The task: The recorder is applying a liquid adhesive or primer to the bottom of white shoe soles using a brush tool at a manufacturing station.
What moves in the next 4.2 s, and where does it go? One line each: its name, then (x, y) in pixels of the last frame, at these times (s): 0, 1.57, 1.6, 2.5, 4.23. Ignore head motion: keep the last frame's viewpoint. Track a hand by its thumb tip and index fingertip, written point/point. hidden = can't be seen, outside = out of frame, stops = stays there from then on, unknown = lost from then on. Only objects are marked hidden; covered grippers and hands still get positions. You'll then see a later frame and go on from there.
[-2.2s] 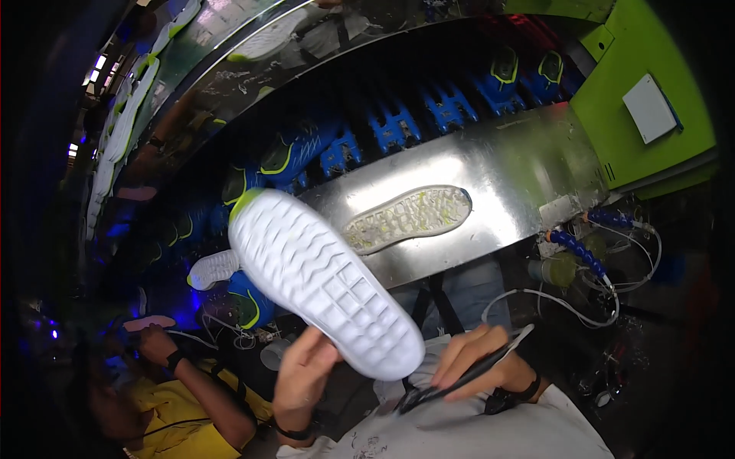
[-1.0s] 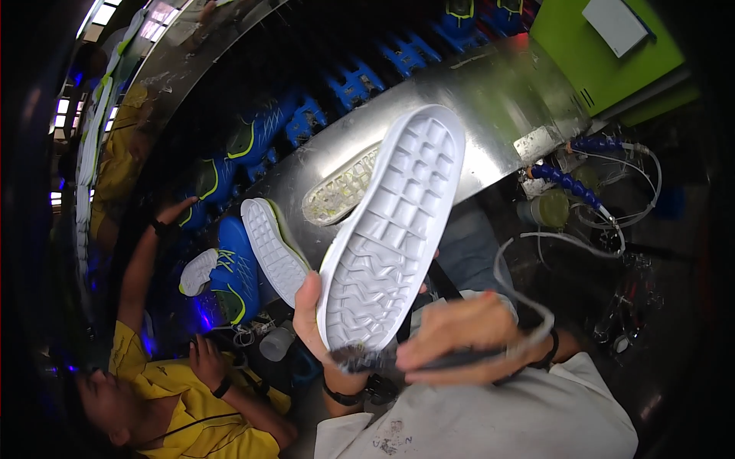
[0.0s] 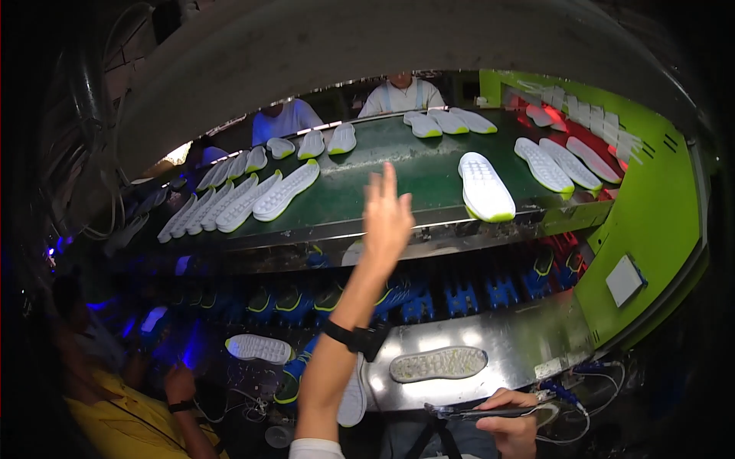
black glue brush with tube: (480, 413) (442, 449) (439, 458) (408, 425) (451, 432)
white sole with lime tip: (287, 189) (435, 390) (445, 390) (400, 429) (403, 198)
left hand: (403, 199)/(391, 175) (394, 404)/(434, 399) (401, 404)/(440, 403) (363, 449)/(390, 434) (303, 203)/(299, 187)
right hand: (479, 428)/(483, 413) (432, 457)/(431, 443) outside/(433, 448) (410, 424)/(412, 412) (441, 446)/(443, 431)

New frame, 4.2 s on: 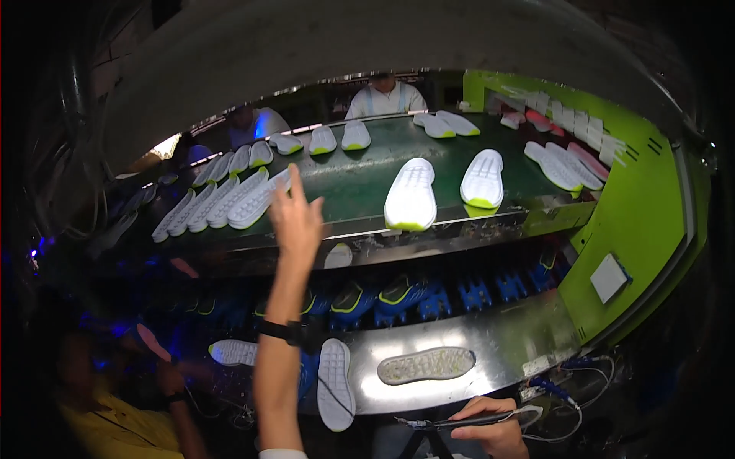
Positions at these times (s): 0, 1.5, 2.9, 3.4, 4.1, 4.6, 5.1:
black glue brush with tube: (462, 422) (437, 441) (405, 442) (437, 458) (426, 432) outside (423, 416)
white sole with lime tip: (257, 200) (395, 399) (397, 408) (431, 389) (408, 385) (362, 332) (372, 172)
left hand: (305, 202)/(301, 185) (372, 415)/(409, 401) (355, 434)/(391, 413) (374, 393)/(416, 385) (341, 401)/(392, 377) (302, 350)/(357, 306) (347, 158)/(355, 172)
right hand: (453, 437)/(453, 422) (423, 455)/(423, 437) (403, 440)/(403, 428) outside/(438, 451) (423, 439)/(423, 425) outside (424, 421)/(425, 414)

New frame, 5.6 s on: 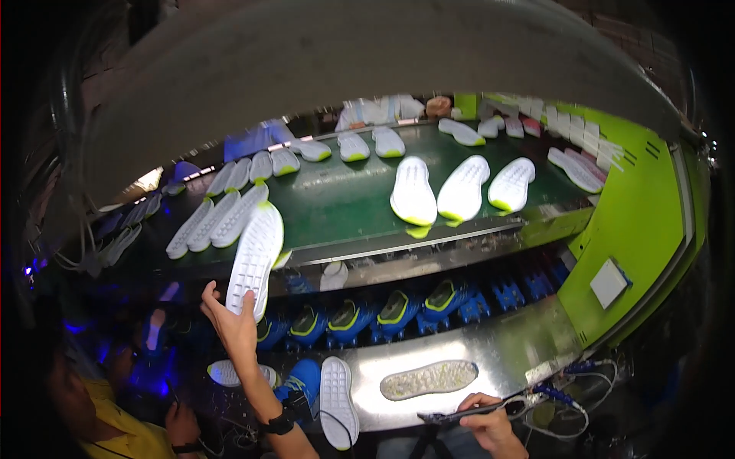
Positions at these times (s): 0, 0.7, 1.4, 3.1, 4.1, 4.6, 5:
black glue brush with tube: (463, 413) (393, 451) outside outside (447, 424) (451, 427) (398, 422)
white sole with lime tip: (255, 259) (385, 444) (425, 413) (432, 411) (376, 169) stops
white sole with lime tip: (239, 215) (239, 215) (239, 215) (239, 215) (239, 215) (290, 366) outside
left hand: (254, 292)/(238, 284) outside (372, 417)/(405, 423) (361, 424)/(406, 413) (284, 223)/(256, 200) (319, 403)/(308, 371) outside
right hand: (460, 423)/(463, 410) (393, 452)/(390, 443) outside outside (439, 437)/(444, 412) (448, 437)/(452, 423) (389, 434)/(390, 419)

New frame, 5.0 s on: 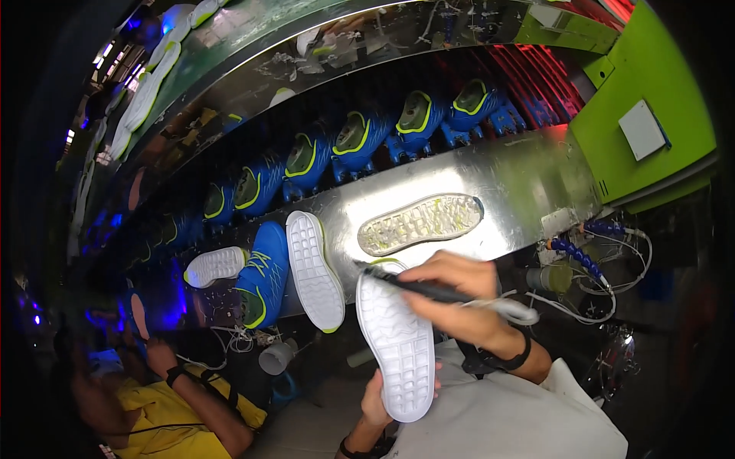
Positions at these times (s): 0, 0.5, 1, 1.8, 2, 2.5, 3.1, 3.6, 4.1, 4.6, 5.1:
black glue brush with tube: (423, 288) (457, 345) (464, 394) (413, 370) (447, 354) (486, 347) (457, 258) (453, 324) (473, 304) (441, 322) (397, 389)
white sole with lime tip: (396, 342) (409, 282) (320, 295) (400, 302) (423, 287) (455, 292) (382, 308) hidden hidden hidden hidden
white sole with lime tip: (145, 78) (145, 78) (145, 78) (145, 78) (145, 78) (145, 78) (145, 78) (144, 90) (336, 279) (392, 347) (372, 308)
left hand: (376, 370)/(416, 349) (367, 310)/(418, 280) (308, 331)/(337, 298) (345, 340)/(387, 304) (343, 311)/(398, 276) (346, 313)/(408, 288) (307, 324)/(356, 264) (152, 116)/(137, 112) (323, 330)/(326, 284) (395, 400)/(379, 343) (354, 356)/(387, 316)
right hand: (413, 306)/(411, 286) (446, 377)/(440, 361) (462, 400)/(451, 395) (409, 372)/(404, 352) (439, 367)/(436, 347) (477, 364)/(475, 348) (434, 298)/(432, 277) (441, 314)/(446, 288) (465, 322)/(471, 300) (431, 327)/(433, 307) (398, 390)/(394, 376)

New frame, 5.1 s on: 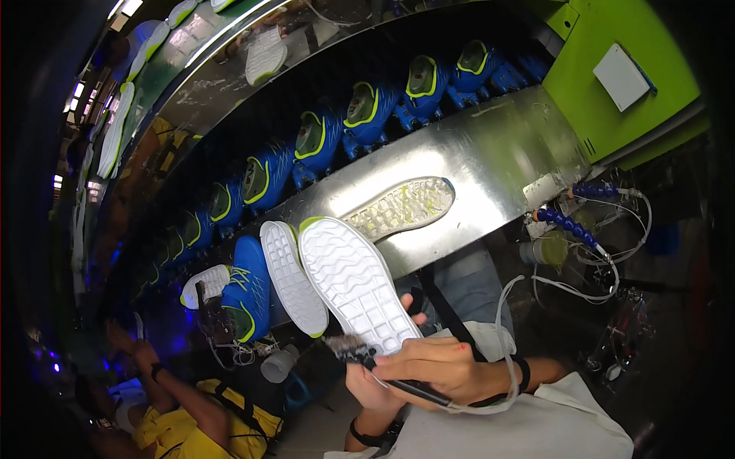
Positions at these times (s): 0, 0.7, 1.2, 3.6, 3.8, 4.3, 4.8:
black glue brush with tube: (390, 372) (447, 369) (359, 344) (410, 321) (426, 307) (342, 341) (386, 402)
white sole with lime tip: (358, 293) (305, 301) (360, 330) (128, 33) stops
white sole with lime tip: (116, 129) (116, 129) (116, 129) (126, 155) (180, 255) (355, 355) (346, 298)
left hand: (348, 343)/(377, 299) (302, 352)/(326, 314) (328, 363)/(355, 325) (96, 196)/(107, 203) (215, 284)/(190, 268) (339, 381)/(378, 358) (314, 331)/(367, 302)
right hand: (393, 373)/(385, 358) (442, 388)/(433, 375) (361, 345)/(352, 329) (408, 322)/(406, 284) (429, 322)/(429, 299) (336, 351)/(322, 337) (392, 408)/(376, 393)

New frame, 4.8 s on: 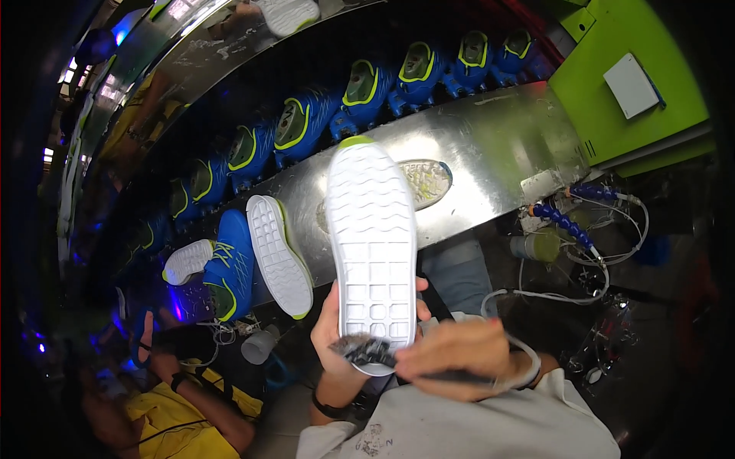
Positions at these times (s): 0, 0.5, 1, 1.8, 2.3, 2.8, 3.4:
black glue brush with tube: (416, 365) (459, 355) (334, 320) (428, 394) (405, 398) (336, 322) (403, 240)
white sole with lime tip: (372, 255) (269, 271) (336, 304) (390, 271) (385, 280) (301, 305) (93, 34)
left hand: (334, 289)/(393, 260) (275, 315)/(301, 276) (298, 345)/(330, 295) (285, 297)/(351, 273) (278, 344)/(333, 297) (264, 341)/(299, 283) (66, 145)/(95, 106)
right hand: (419, 372)/(408, 355) (451, 371)/(445, 355) (338, 315)/(329, 296) (429, 402)/(410, 395) (403, 414)/(379, 393) (345, 324)/(332, 313) (413, 246)/(405, 225)

